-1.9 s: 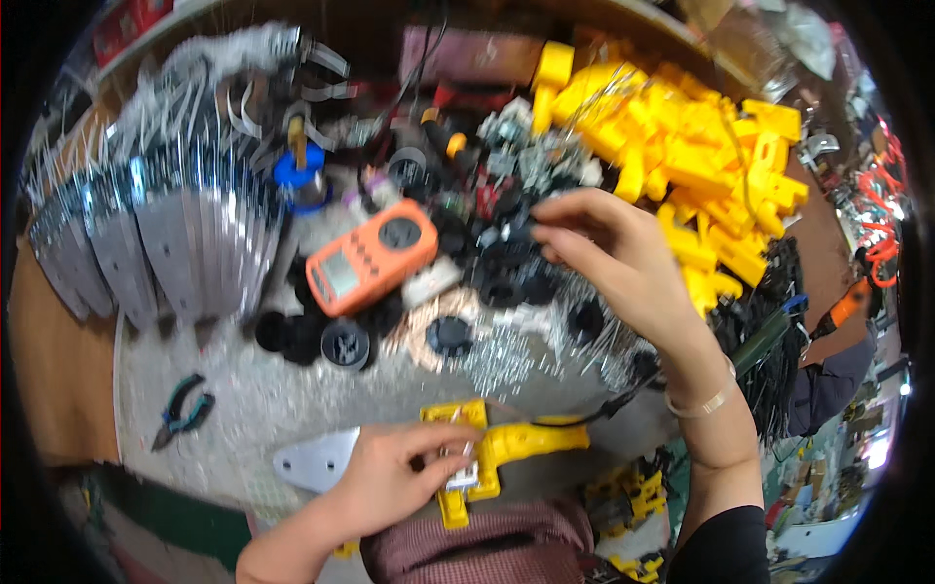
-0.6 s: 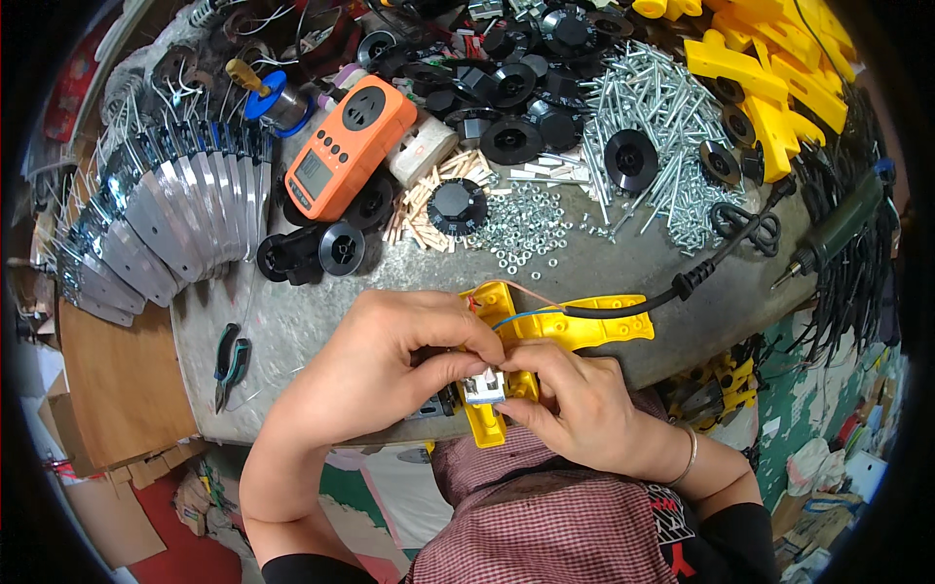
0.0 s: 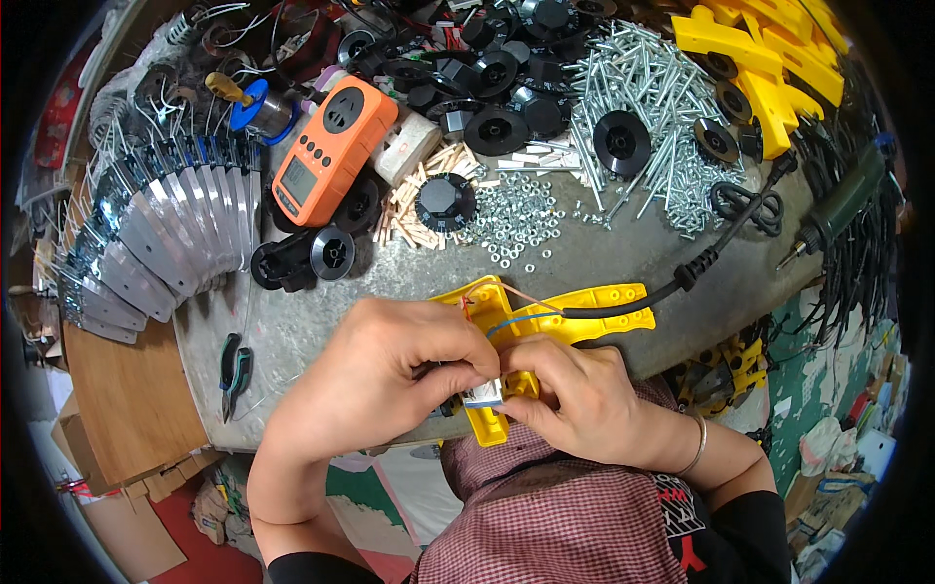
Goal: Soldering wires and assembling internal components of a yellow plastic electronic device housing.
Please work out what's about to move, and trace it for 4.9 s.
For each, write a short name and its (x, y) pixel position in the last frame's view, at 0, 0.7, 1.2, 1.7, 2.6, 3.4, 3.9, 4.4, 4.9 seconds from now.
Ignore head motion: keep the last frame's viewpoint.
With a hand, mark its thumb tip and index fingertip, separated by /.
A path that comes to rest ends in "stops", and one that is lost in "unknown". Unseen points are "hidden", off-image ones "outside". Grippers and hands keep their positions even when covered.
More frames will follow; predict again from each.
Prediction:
yellow plastic housing with metal heating plate: (485, 358) (485, 358) (485, 358) (485, 358) (478, 341) (492, 334) (481, 339) (470, 358) (488, 349)
small yellow-handled screwdriver: (226, 89) (226, 89) (226, 89) (226, 89) (226, 89) (226, 89) (226, 89) (226, 89) (320, 145)
left hand: (479, 384)/(483, 369) (457, 381)/(455, 361) (448, 370)/(464, 363) (458, 387)/(470, 380) (451, 426)/(441, 396) (470, 405)/(451, 363) (489, 420)/(445, 367) (451, 429)/(418, 386) (444, 427)/(390, 353)
right hand: (506, 405)/(515, 367) (506, 410)/(507, 366) (507, 408)/(506, 366) (517, 404)/(514, 362) (534, 402)/(523, 356) (524, 402)/(516, 356) (540, 412)/(516, 362) (225, 114)/(209, 70) (136, 70)/(171, 31)

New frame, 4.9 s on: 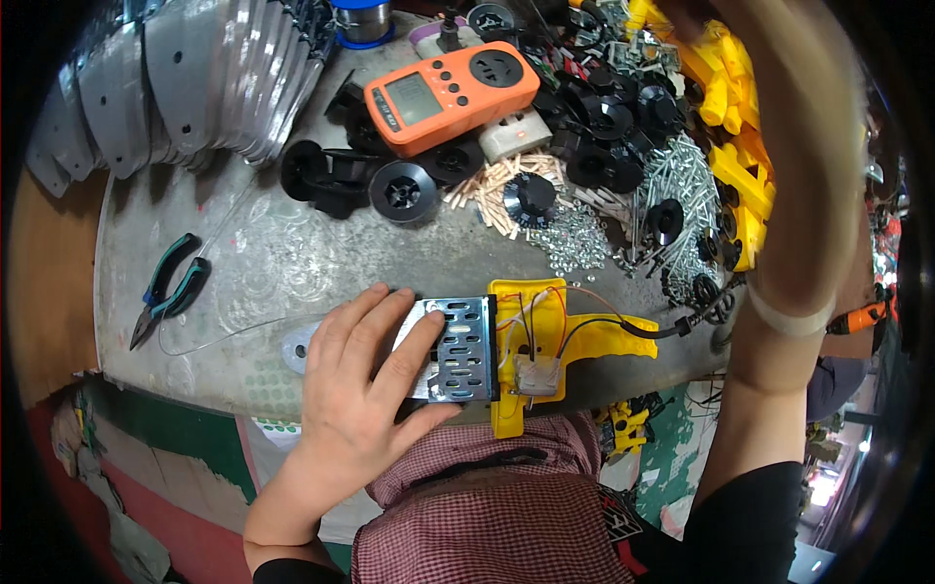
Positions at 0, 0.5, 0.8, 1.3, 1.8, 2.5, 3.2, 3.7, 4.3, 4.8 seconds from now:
small yellow-handled screwdriver: (473, 96) (600, 296) (587, 352) (602, 330) (590, 362) (598, 345) (602, 341) (702, 290) (609, 98) outside
left hand: (451, 411)/(426, 320) (468, 403)/(440, 301) (461, 404)/(453, 307) (478, 407)/(448, 308) (523, 420)/(468, 309) (521, 413)/(461, 309) (525, 421)/(467, 308) (511, 429)/(461, 313) (438, 398)/(447, 309) (455, 397)/(462, 318)
right hand: outside (603, 308)/(610, 283) (593, 360)/(601, 347) (603, 337)/(611, 317) (605, 377)/(597, 363) (609, 361)/(623, 340) (614, 347)/(627, 326) (710, 283)/(719, 267) (629, 115)/(627, 66) outside

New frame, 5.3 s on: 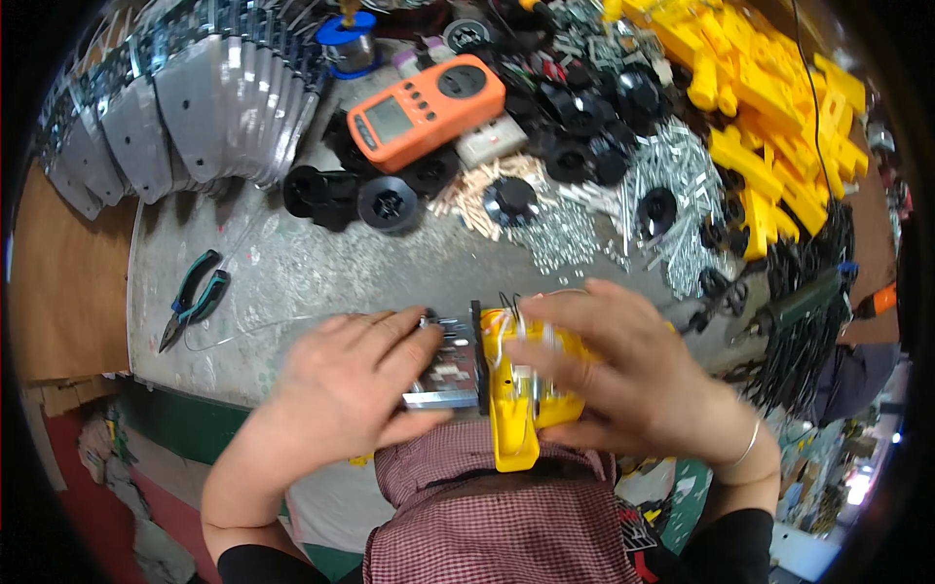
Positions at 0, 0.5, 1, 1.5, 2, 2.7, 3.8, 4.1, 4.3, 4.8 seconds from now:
yellow plastic housing with metal heating plate: (508, 368) (494, 295) (493, 364) (504, 358) (504, 358) (502, 358) (516, 356) (517, 351) (520, 359) (524, 362)
white thermostat switch: (526, 377) (513, 383) (502, 389) (521, 400) (521, 400) (521, 400) (521, 400) (539, 397) (531, 402) (500, 410)
left hand: (436, 403)/(422, 335) (402, 253)/(383, 269) (425, 420)/(402, 384) (629, 563)/(636, 538) (669, 553)/(645, 536) (436, 421)/(449, 308) (472, 426)/(486, 336) (497, 428)/(553, 411) (494, 449)/(527, 413) (467, 443)/(496, 404)
right hand: (547, 416)/(514, 335) (537, 233)/(512, 237) (531, 430)/(492, 391) (639, 274)/(650, 268) (649, 256)/(659, 247) (565, 440)/(562, 428) (551, 406)/(542, 359) (546, 405)/(540, 362) (540, 409)/(540, 367) (538, 408)/(540, 370)

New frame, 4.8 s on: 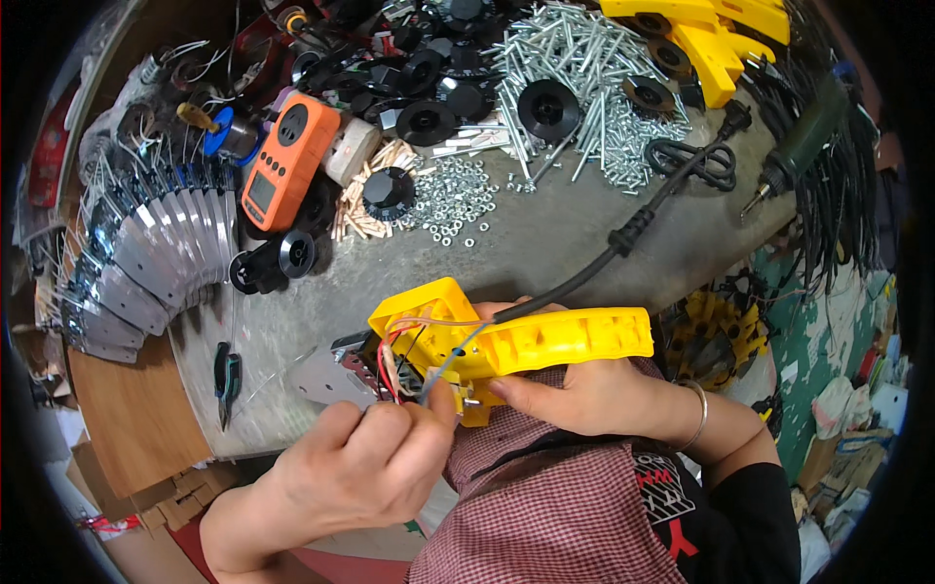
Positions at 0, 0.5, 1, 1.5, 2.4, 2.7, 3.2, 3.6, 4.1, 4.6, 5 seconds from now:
yellow plastic housing with metal heating plate: (441, 347) (442, 345) (448, 348) (442, 333) (443, 333) (443, 331) (443, 324) (445, 325) (439, 324) (428, 316) (450, 324)
white thermostat switch: (435, 400) (451, 391) (444, 375) (436, 365) (465, 367) (464, 363) (462, 360) (450, 353) (435, 344) (403, 299) hidden
left hand: (417, 437)/(427, 396) (472, 402)/(420, 379) (456, 394)/(415, 387) (452, 413)/(471, 389) (457, 380)/(444, 337) (445, 390)/(447, 337) (447, 392)/(445, 336) (453, 388)/(452, 328) (459, 420)/(434, 378) (408, 368)/(380, 319) (436, 364)/(431, 308)
right hand: (494, 384)/(484, 344) (495, 398)/(476, 338) (492, 391)/(474, 339) (470, 385)/(470, 331) (481, 379)/(479, 332) (478, 380)/(481, 330) (478, 374)/(479, 331) (481, 370)/(481, 326) (463, 362)/(471, 289) (496, 470)/(503, 268) (799, 169)/(813, 133)

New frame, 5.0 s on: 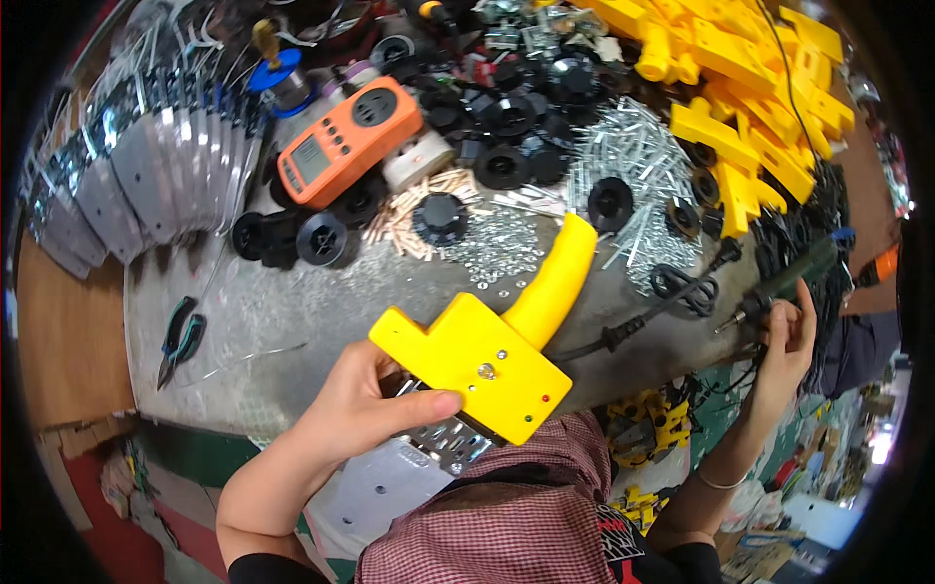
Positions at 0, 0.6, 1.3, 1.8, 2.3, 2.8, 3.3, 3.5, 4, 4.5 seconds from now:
yellow plastic housing with metal heating plate: (482, 368) (490, 392) (496, 384) (511, 394) (503, 400) (500, 390) (500, 379) (500, 380) (507, 368) (498, 380)
dark green electric screwdriver: (792, 277) (826, 319) (665, 457) (689, 444) (737, 217) (774, 330) (700, 428) (685, 444) (624, 498) (839, 287)
left hand: (461, 401)/(452, 344) (465, 428)/(464, 379) (478, 415)/(479, 376) (484, 432)/(485, 388) (476, 430)/(472, 391) (473, 415)/(477, 373) (479, 400)/(487, 361) (482, 401)/(489, 361) (494, 402)/(492, 364) (475, 409)/(471, 369)
right hand: (775, 308)/(795, 282) (853, 325)/(840, 255) outside/(794, 436) (771, 575)/(825, 453) (779, 201)/(719, 135) (886, 379)/(865, 242) (829, 491)/(819, 351) (795, 516)/(801, 385) outside/(717, 520) (868, 273)/(855, 241)

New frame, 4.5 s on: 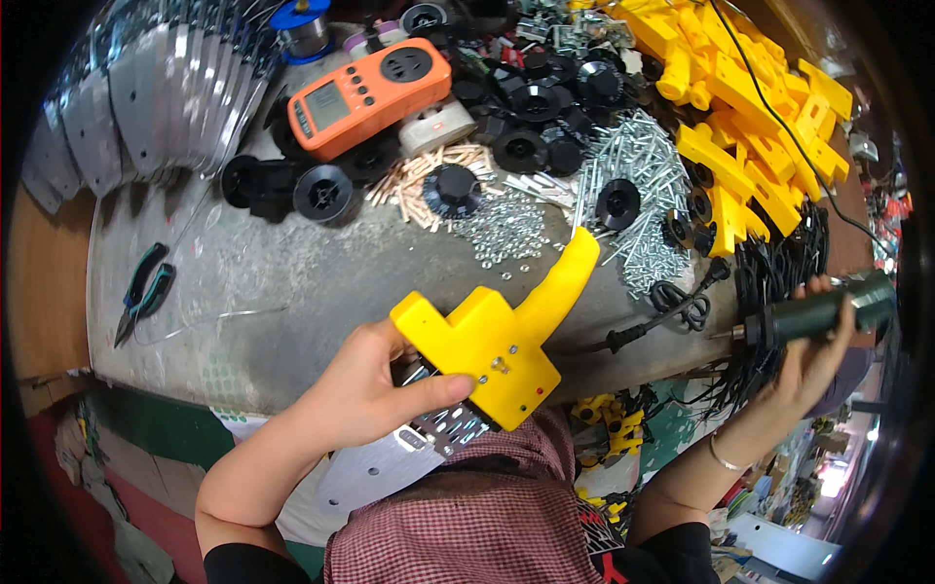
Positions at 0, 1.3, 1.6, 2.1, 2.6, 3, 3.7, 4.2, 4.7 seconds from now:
yellow plastic housing with metal heating plate: (494, 361) (457, 373) (462, 358) (467, 351) (464, 354) (472, 350) (453, 361) (452, 358) (472, 350)
dark green electric screwdriver: (815, 314) (782, 274) stops
black power cord with plug: (660, 318) (673, 361) (679, 327) (690, 297) (681, 317) (676, 319) (665, 322) (665, 322) (652, 328)
left hand: (470, 389)/(463, 347) (422, 440)/(407, 320) (424, 425)/(410, 305) (458, 425)/(429, 358) (449, 394)/(437, 336) (489, 418)/(457, 325) (449, 391)/(425, 328) (441, 396)/(428, 330) (475, 390)/(472, 300)
right hand: (844, 305)/(834, 276) (678, 354)/(680, 325) (702, 318)/(707, 283) (588, 353)/(579, 286) (525, 359)/(528, 344) (512, 352)/(517, 331) (482, 347)/(472, 323) (562, 368)/(558, 299) (636, 359)/(640, 323)

